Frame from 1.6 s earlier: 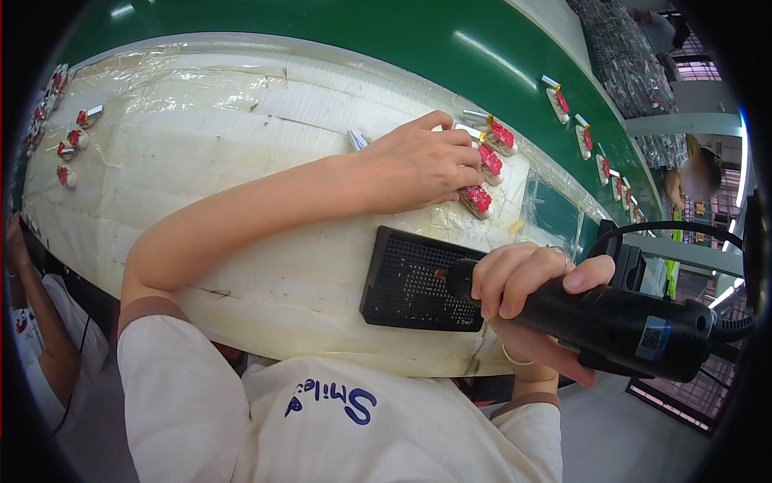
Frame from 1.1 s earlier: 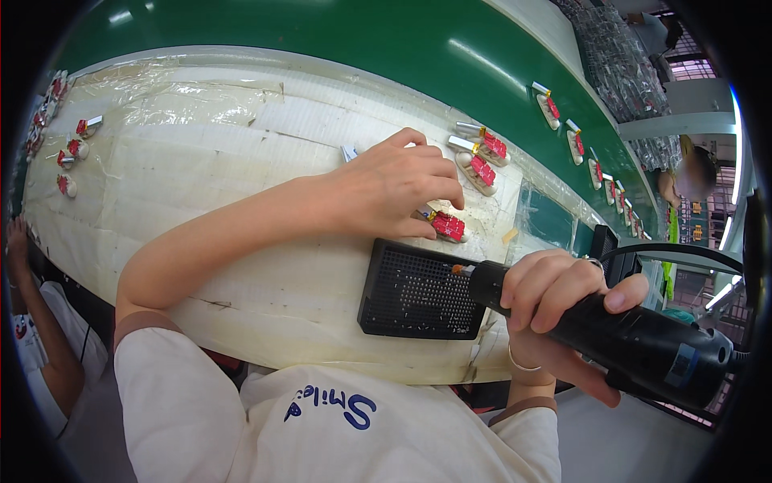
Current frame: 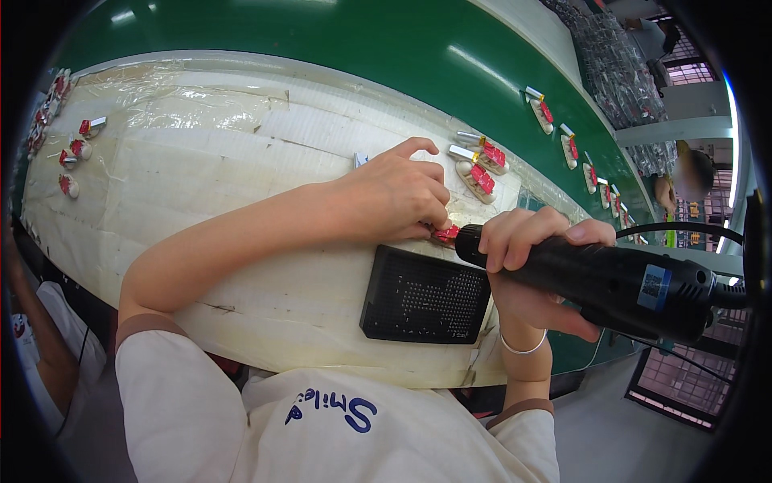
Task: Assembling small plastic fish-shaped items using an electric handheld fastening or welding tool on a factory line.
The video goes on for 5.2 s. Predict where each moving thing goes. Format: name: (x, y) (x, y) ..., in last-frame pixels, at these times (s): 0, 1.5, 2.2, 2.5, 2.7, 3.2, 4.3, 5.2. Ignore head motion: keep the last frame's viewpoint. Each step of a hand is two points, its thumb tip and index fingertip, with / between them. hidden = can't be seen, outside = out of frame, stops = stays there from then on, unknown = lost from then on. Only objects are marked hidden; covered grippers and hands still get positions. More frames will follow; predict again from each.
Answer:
black electric screwdriver: (597, 278) (607, 277) (611, 260) (593, 243) (588, 234) (552, 238) hidden hidden
white plastic fish with red circuit board: (362, 162) (362, 162) (362, 162) (158, 138) (83, 156) stops
white plastic fish with red circuit board: (445, 234) (443, 242) (422, 225) (206, 127) (94, 119) stops
left hand: (425, 233)/(436, 228) (427, 246)/(434, 234) (410, 228)/(413, 212) (209, 166)/(205, 130) (220, 224)/(217, 192) (223, 258)/(224, 228) (223, 249)/(220, 224) unknown
right hand: (586, 367)/(578, 227) (606, 369)/(591, 233) (610, 328)/(594, 217) (599, 284)/(580, 205) (600, 273)/(579, 197) (585, 252)/(585, 201) (592, 229)/(561, 215) (530, 216)/(542, 208)

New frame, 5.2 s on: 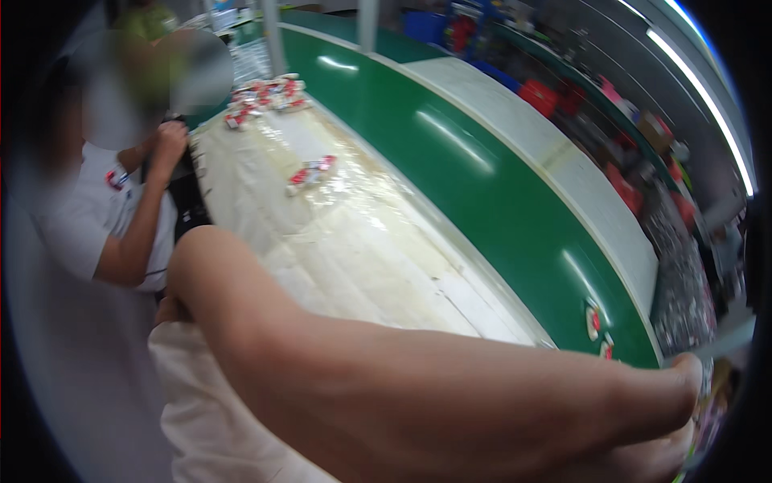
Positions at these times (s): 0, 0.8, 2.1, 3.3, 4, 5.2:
black electric screwdriver: hidden (596, 438) (588, 437) (593, 426) (565, 431) (594, 454)
white plastic fish with red circuit board: (594, 321) (594, 321) (525, 344) (511, 363) stops
white plastic fish with red circuit board: (607, 350) (607, 350) (545, 334) (526, 342) stops
left hand: outside (438, 323)/(440, 377) (517, 351)/(531, 337) (354, 328)/(371, 304) (359, 338)/(376, 318) (446, 466)/(485, 450)
right hand: (571, 416)/(582, 414) (570, 428)/(587, 414) (558, 457)/(580, 409) (576, 445)/(597, 395) (588, 460)/(593, 412) (569, 478)/(594, 418)

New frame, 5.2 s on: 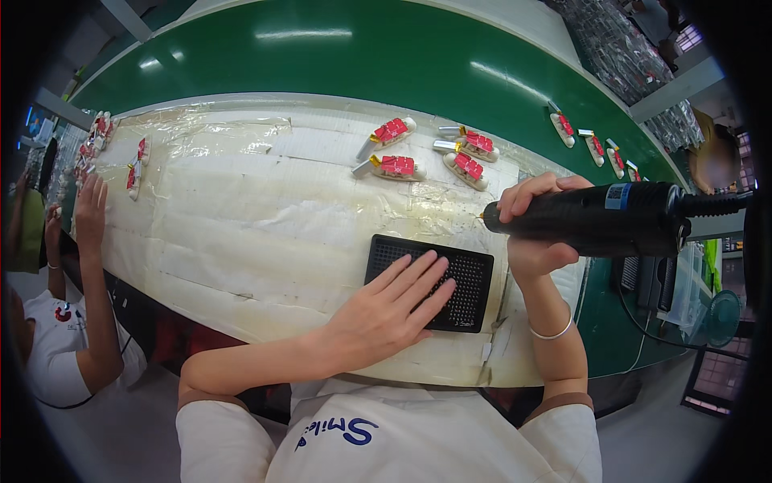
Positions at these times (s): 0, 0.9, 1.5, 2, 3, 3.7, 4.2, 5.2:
black electric screwdriver: (591, 219) (587, 220) (599, 220) (589, 282) (592, 275) (566, 227) (575, 258) (585, 223)
white plastic fish with red circuit board: (397, 167) (397, 167) (397, 167) (440, 217) (457, 230) (452, 230) (443, 225) (443, 228)
white plastic fish with red circuit board: (392, 130) (392, 130) (387, 128) (437, 179) hidden hidden hidden hidden
left hand: (423, 330)/(448, 286) (425, 357)/(439, 316) (394, 174)/(400, 149) (426, 223)/(432, 204) (445, 235)/(442, 222) (447, 237)/(437, 225) (439, 235)/(442, 216) (438, 240)/(438, 226)
right hand: (575, 271)/(556, 171) (582, 280)/(561, 171) (605, 284)/(582, 175) (617, 386)/(590, 232) (613, 391)/(587, 221) (598, 330)/(549, 178) (592, 363)/(569, 218) (613, 337)/(579, 175)

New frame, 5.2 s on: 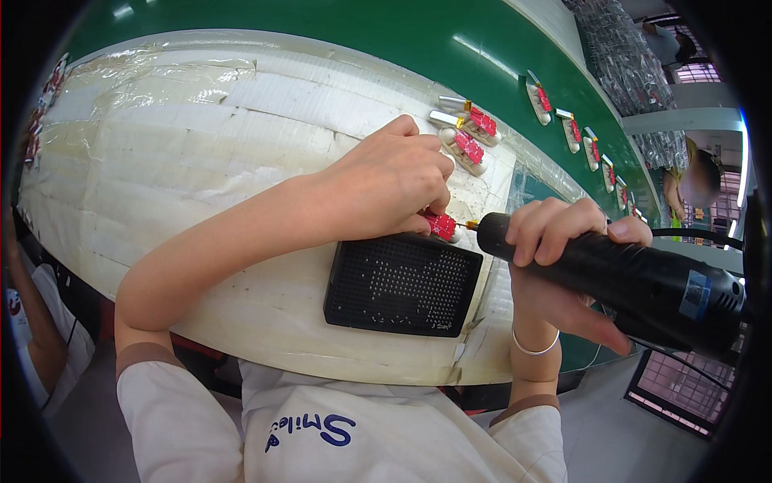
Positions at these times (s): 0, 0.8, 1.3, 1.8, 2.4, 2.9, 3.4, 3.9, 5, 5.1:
black electric screwdriver: (615, 273) (625, 284) (627, 305) (626, 312) (629, 317) (630, 301) (620, 260) (616, 270) (605, 287) (602, 285)
white plastic fish with red circuit board: (440, 226) (440, 222) (443, 222) hidden hidden (261, 173) stops
white plastic fish with red circuit board: hidden hidden hidden hidden hidden (434, 181) (453, 228) stops
left hand: (423, 231)/(425, 215) (439, 231)/(437, 216) (451, 246)/(447, 238) (457, 245)/(456, 238) (452, 245)/(461, 235) (408, 184)/(414, 167) (428, 230)/(428, 215) (427, 232)/(431, 216) (419, 231)/(440, 220) (419, 232)/(440, 220)
right hand: (610, 384)/(627, 225) (636, 391)/(650, 234) (626, 416)/(664, 268) (623, 417)/(663, 280) (623, 419)/(666, 289) (621, 403)/(660, 264) (613, 361)/(616, 214) (607, 370)/(621, 223) (607, 388)/(610, 245) (595, 388)/(603, 242)

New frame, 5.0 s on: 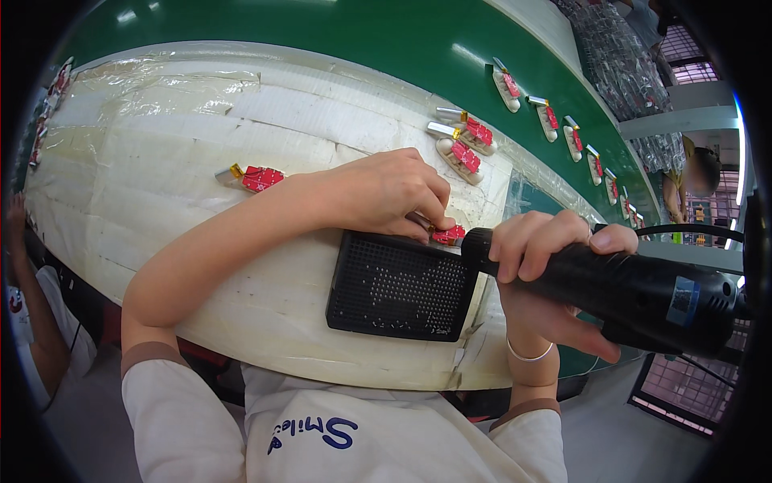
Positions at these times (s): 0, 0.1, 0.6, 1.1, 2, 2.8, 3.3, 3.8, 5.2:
black electric screwdriver: (603, 283) (600, 281) (611, 293) (616, 302) (595, 282) (607, 240) (600, 228) (595, 233) (580, 325)
white plastic fish with red circuit board: (448, 234) (446, 235) (446, 233) (449, 233) (445, 233) (317, 168) (91, 123) stops
white plastic fish with red circuit board: (507, 88) (507, 88) (507, 88) (507, 88) (507, 88) (507, 88) (507, 88) (537, 118) (427, 231)
white plastic fish with red circuit board: (548, 122) (548, 122) (548, 122) (548, 122) (548, 122) (548, 122) (548, 122) (546, 113) (444, 192)
left hand: (418, 241)/(439, 229) (418, 242)/(439, 230) (436, 246)/(443, 231) (443, 245)/(435, 237) (424, 236)/(428, 228) (289, 177)/(298, 161) (320, 71)/(339, 41) (516, 127)/(519, 112) (413, 226)/(434, 211)
right hand: (612, 387)/(605, 238) (599, 387)/(597, 237) (616, 396)/(623, 248) (619, 405)/(639, 261) (597, 386)/(593, 237) (612, 307)/(589, 187) (593, 280)/(567, 183) (568, 291)/(556, 185) (579, 416)/(576, 277)

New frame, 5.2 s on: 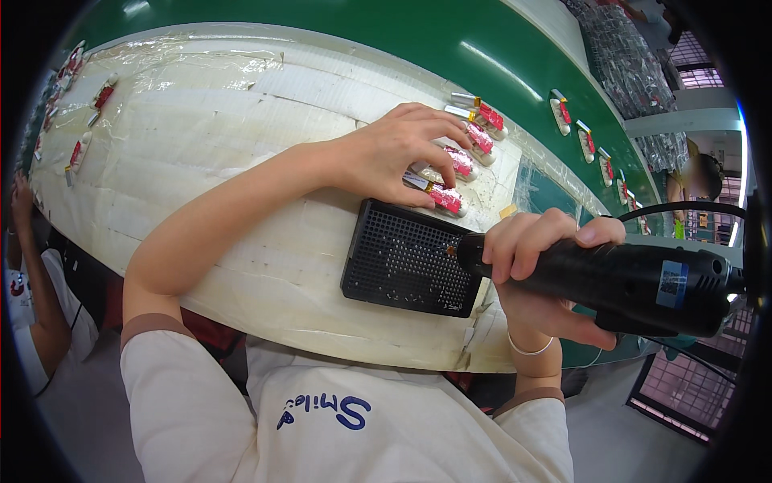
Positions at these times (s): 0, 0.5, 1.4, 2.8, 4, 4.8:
black electric screwdriver: (597, 280) (596, 277) (585, 284) (579, 299) (614, 295) (606, 220)
left hand: (426, 200)/(447, 186) (422, 201)/(448, 188) (411, 204)/(436, 192) (411, 202)/(437, 195) (419, 202)/(438, 192) (419, 206)/(432, 196)
right hand: (602, 378)/(591, 232) (594, 375)/(580, 234) (566, 359)/(547, 242) (557, 365)/(539, 255) (598, 390)/(585, 245) (620, 330)/(581, 160)

